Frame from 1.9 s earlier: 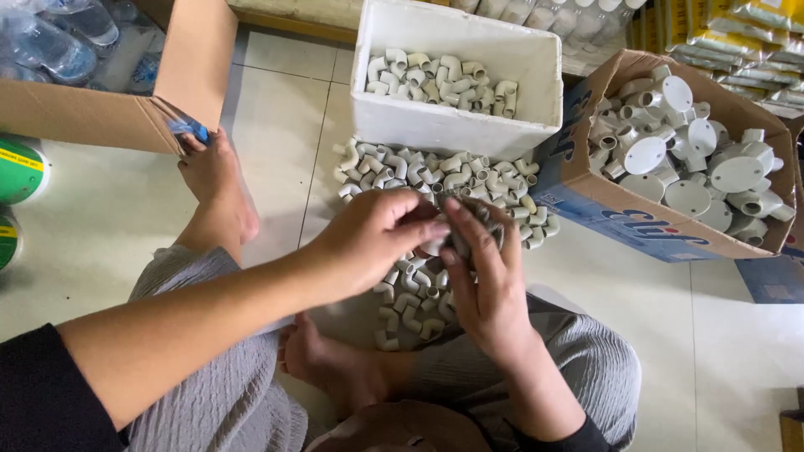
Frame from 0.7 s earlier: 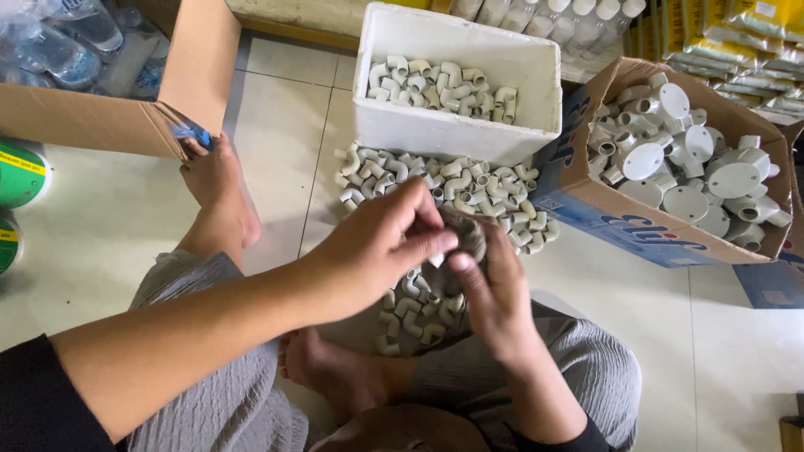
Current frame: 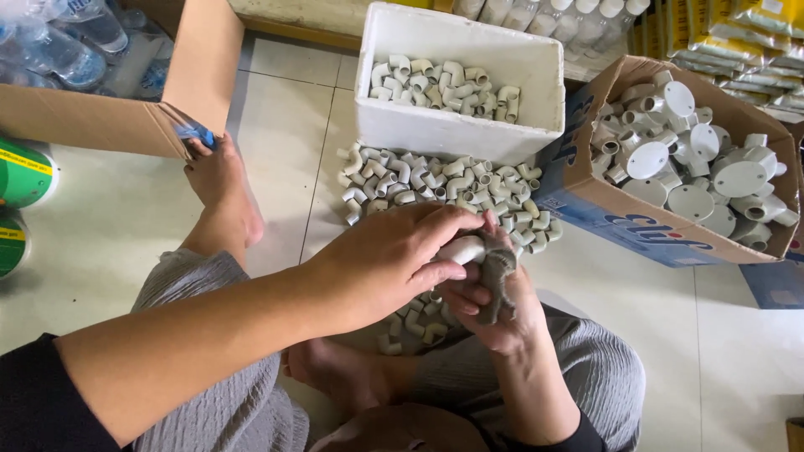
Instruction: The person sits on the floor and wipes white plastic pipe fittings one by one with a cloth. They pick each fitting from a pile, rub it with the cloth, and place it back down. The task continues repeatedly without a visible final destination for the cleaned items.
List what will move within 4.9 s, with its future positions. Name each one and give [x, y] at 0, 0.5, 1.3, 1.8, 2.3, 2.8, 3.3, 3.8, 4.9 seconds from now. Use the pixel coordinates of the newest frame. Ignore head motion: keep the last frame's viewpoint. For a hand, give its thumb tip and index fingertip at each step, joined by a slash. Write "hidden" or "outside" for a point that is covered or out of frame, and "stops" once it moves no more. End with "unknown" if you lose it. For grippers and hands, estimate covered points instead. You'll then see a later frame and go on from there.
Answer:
gray cloth: [495, 274] [460, 269] [463, 243] [476, 244] [463, 262] [468, 259] [467, 271] [486, 277] [451, 240]
white plastic elbow fitting: [462, 250] [462, 237] [435, 230] [442, 234] [450, 208] [451, 241] [448, 257] [454, 250] hidden
left hand: [461, 274]/[479, 223] [448, 249]/[452, 225] [428, 224]/[427, 241] [421, 225]/[427, 253] [440, 229]/[424, 223] [448, 266]/[444, 241] [453, 278]/[446, 260] [444, 270]/[443, 235] [415, 241]/[409, 222]
right hand: [494, 220]/[474, 246] [494, 244]/[468, 197] [449, 247]/[440, 244] [473, 244]/[478, 206] [473, 242]/[454, 244] [482, 211]/[466, 228] [502, 226]/[470, 246] [521, 231]/[459, 233] [433, 226]/[442, 221]

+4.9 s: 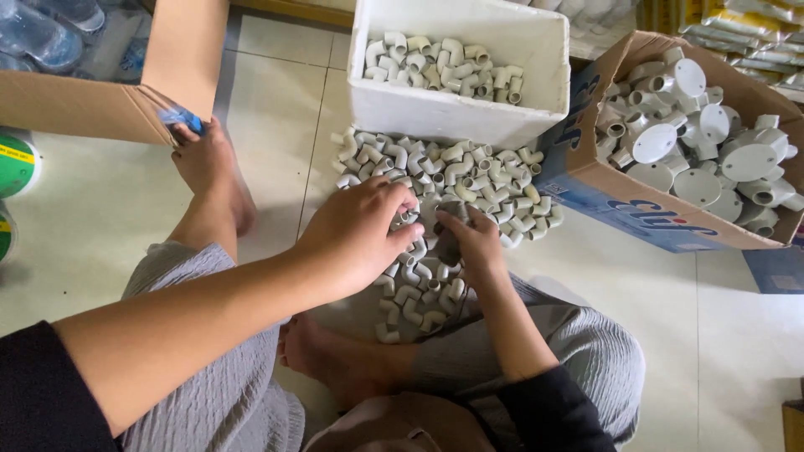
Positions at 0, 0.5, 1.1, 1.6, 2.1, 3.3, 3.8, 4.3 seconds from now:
gray cloth: [450, 229] [470, 240] [468, 264] [470, 266] [486, 268] [459, 237] [469, 231] [475, 231]
white plastic elbow fitting: hidden [451, 208] [466, 218] [466, 221] [470, 227] [459, 207] [462, 213] [449, 226]
left hand: [412, 232]/[406, 211] [448, 210]/[452, 204] [459, 206]/[465, 219] [461, 210]/[465, 220] [466, 231]/[469, 220] [457, 232]/[471, 206] [444, 232]/[474, 192] [444, 247]/[456, 216]
right hand: [432, 214]/[440, 210] [480, 214]/[475, 204] [486, 257]/[486, 245] [487, 255]/[486, 244] [494, 253]/[501, 240] [480, 248]/[496, 199] [480, 242]/[492, 198] [454, 244]/[462, 209]

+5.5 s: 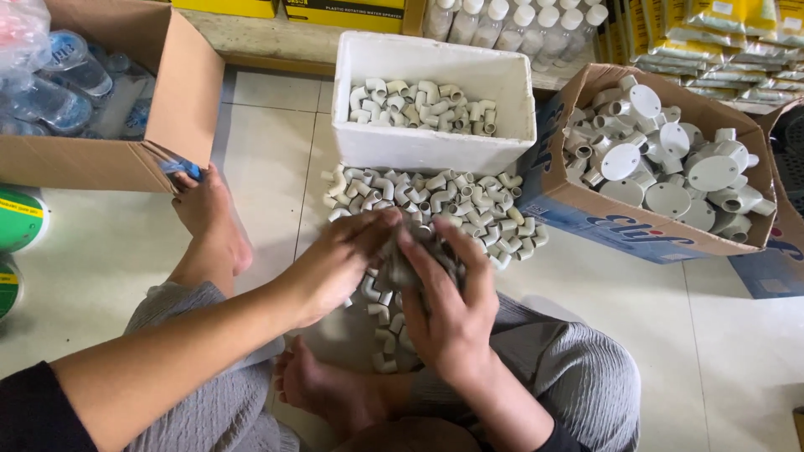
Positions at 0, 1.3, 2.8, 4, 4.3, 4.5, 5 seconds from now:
gray cloth: [415, 257] [415, 269] [415, 227] [411, 247] [414, 246] [417, 246] [412, 235]
left hand: [382, 245]/[402, 221] [407, 231]/[387, 245] [399, 250]/[386, 240] [389, 242]/[372, 225] [387, 239]/[379, 228] [384, 260]/[381, 253] [383, 243]/[394, 230]
right hand: [417, 267]/[413, 239] [398, 253]/[393, 232] [415, 248]/[431, 199] [396, 248]/[405, 237] [394, 268]/[396, 260] [390, 245]/[398, 245] [414, 261]/[411, 237]

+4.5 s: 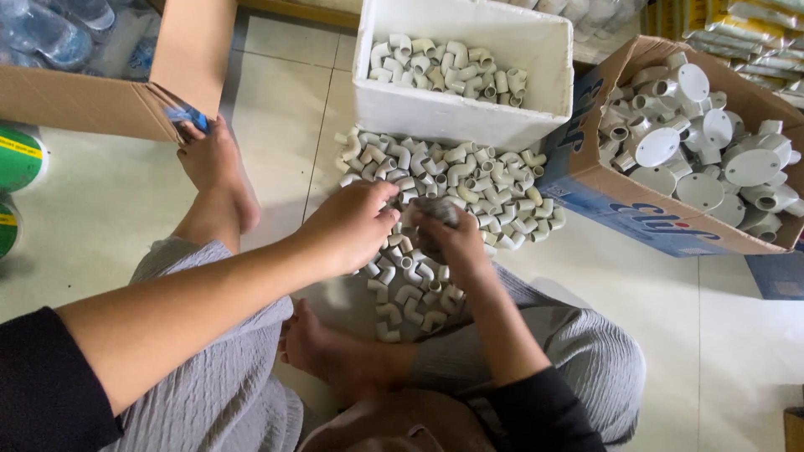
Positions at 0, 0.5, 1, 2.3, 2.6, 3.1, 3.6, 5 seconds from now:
gray cloth: [435, 221] [440, 210] [424, 243] [475, 198] [448, 226] [451, 265] [458, 271] [484, 227]
white plastic elbow fitting: hidden [415, 193] [414, 211] [452, 211] [432, 204] [435, 227] [454, 222] [444, 206]
left hand: [406, 234]/[401, 226] [406, 216]/[418, 203] [415, 205]/[419, 221] [444, 198]/[445, 209] [423, 182]/[434, 214] [437, 191]/[427, 237] [450, 199]/[424, 203] [441, 229]/[431, 215]
right hand: [408, 218]/[415, 219] [439, 237]/[439, 212] [405, 268]/[419, 222] [485, 216]/[491, 178] [438, 246]/[422, 218] [455, 242]/[446, 216] [467, 248]/[457, 250] [489, 222]/[483, 212]

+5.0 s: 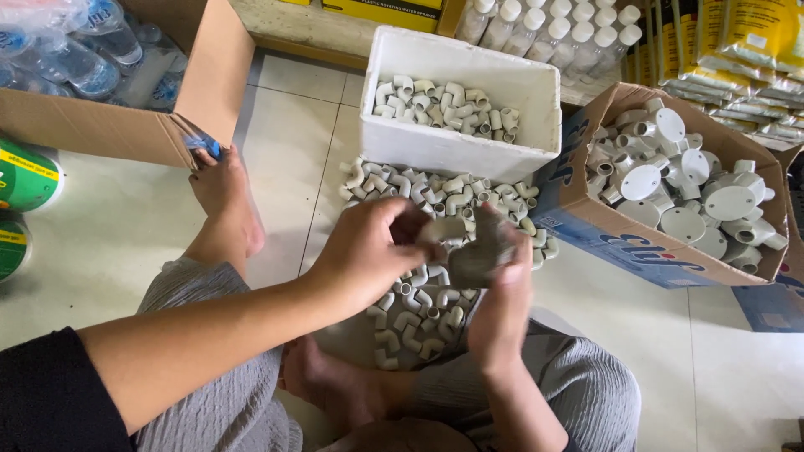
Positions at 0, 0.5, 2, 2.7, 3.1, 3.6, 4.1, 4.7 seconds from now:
gray cloth: [480, 251] [469, 266] [435, 260] [460, 209] [470, 186] [482, 159] [475, 201] [464, 274]
white plastic elbow fitting: [443, 231] [456, 235] [424, 202] hidden hidden [457, 112] hidden hidden
left hand: [440, 252]/[431, 239] [450, 254]/[443, 234] [427, 217]/[421, 226] [403, 191]/[410, 211] [398, 178]/[405, 188] [402, 186]/[410, 192] [403, 190]/[409, 194] [422, 267]/[409, 258]
right hand: [485, 246]/[479, 237] [503, 237]/[486, 215] [431, 262]/[450, 237] [439, 191]/[449, 197] [404, 219]/[407, 203] [487, 126]/[467, 127] [405, 265]/[412, 244] [436, 254]/[441, 239]

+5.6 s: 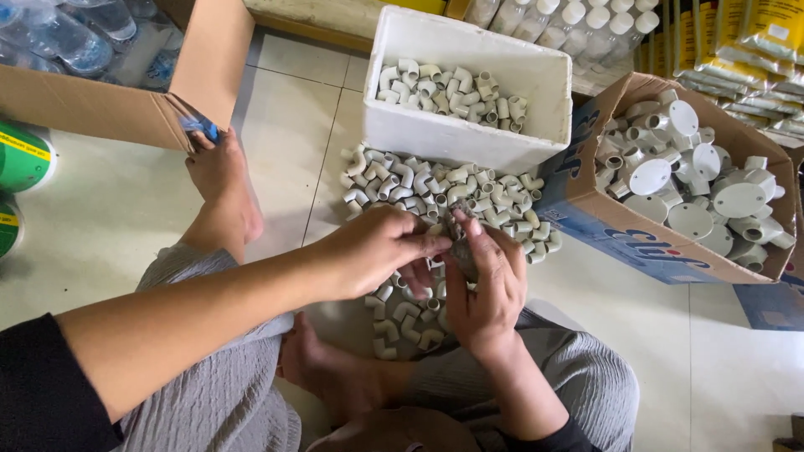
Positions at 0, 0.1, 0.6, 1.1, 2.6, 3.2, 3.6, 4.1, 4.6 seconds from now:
gray cloth: [462, 246] [458, 239] [510, 254] [474, 299] [454, 246] [468, 263] [473, 252] [489, 256] [473, 256]
white plastic elbow fitting: [438, 235] [435, 234] [435, 223] [458, 253] [446, 212] [446, 215] [463, 231] [454, 233] [442, 245]
left hand: [450, 239]/[442, 263] [442, 242]/[426, 279] [429, 197]/[424, 253] [455, 267]/[426, 268] [447, 225]/[446, 225] [450, 214]/[443, 228] [455, 258]/[466, 226] [460, 263]/[450, 253] [425, 264]/[440, 246]
right hand: [445, 247]/[470, 220] [444, 251]/[458, 235] [509, 263]/[525, 227] [471, 263]/[455, 247] [448, 259]/[466, 217] [450, 263]/[455, 258] [488, 240]/[476, 220] [470, 247]/[489, 229] [459, 253]/[462, 223]

